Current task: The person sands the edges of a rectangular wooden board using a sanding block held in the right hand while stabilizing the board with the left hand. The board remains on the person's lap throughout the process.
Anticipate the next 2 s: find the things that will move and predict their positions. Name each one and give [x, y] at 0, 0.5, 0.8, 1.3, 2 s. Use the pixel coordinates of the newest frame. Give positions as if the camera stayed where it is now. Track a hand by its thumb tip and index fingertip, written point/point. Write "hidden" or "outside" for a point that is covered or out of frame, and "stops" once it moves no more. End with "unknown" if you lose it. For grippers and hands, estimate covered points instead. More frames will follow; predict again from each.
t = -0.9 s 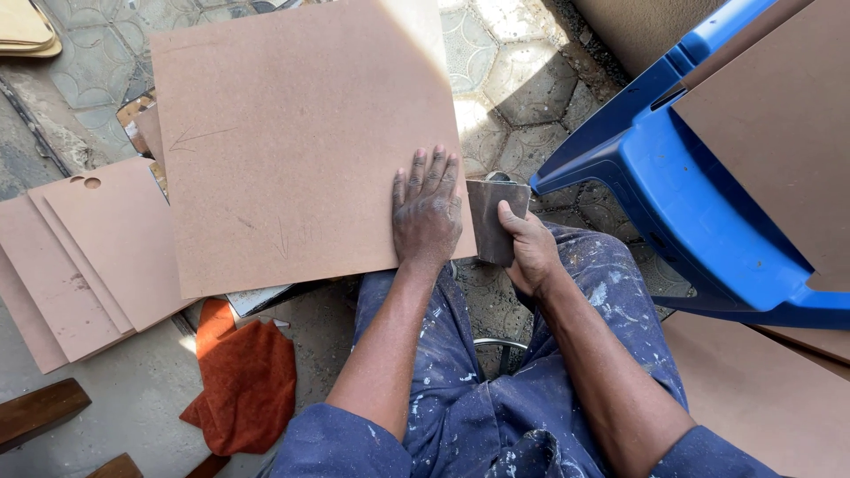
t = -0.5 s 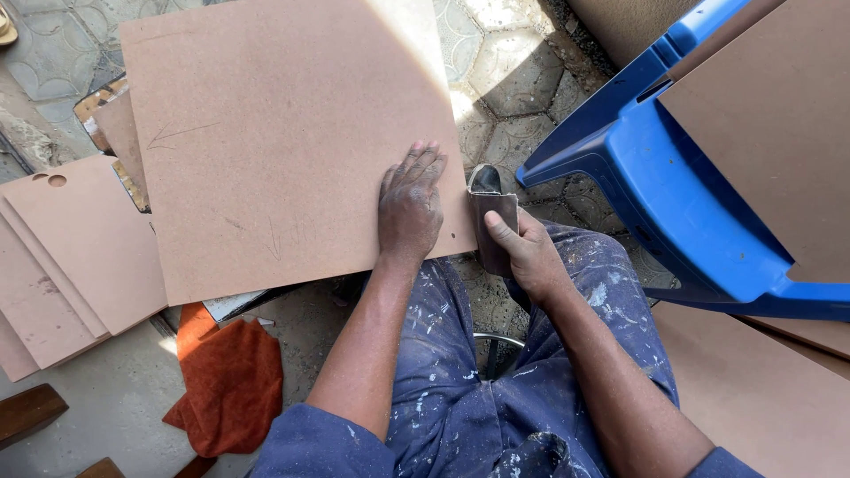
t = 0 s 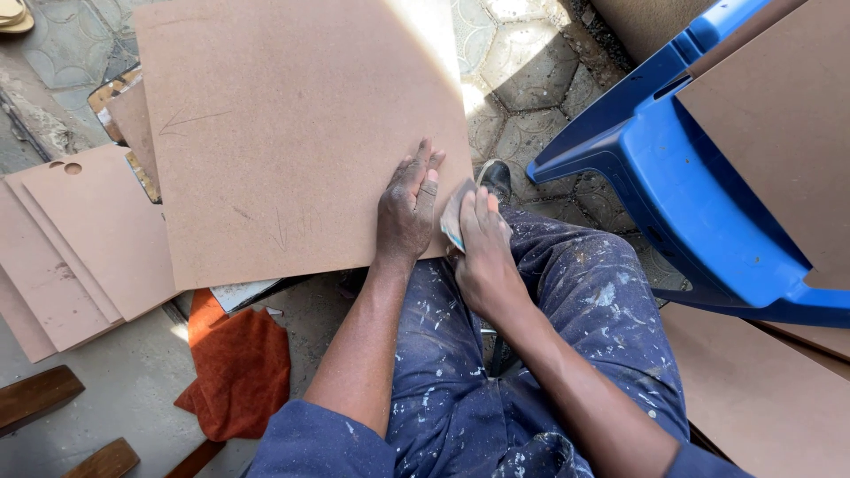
dark sanding block: [460, 215] [476, 218] [492, 223] [503, 212] [501, 235]
left hand: [431, 173]/[434, 142] [429, 176]/[429, 144] [437, 177]/[433, 145] [443, 175]/[435, 143] [470, 180]/[435, 138]
right hand: [472, 257]/[469, 197] [475, 230]/[477, 200] [488, 223]/[475, 224] [499, 185]/[491, 177] [483, 239]/[483, 247]

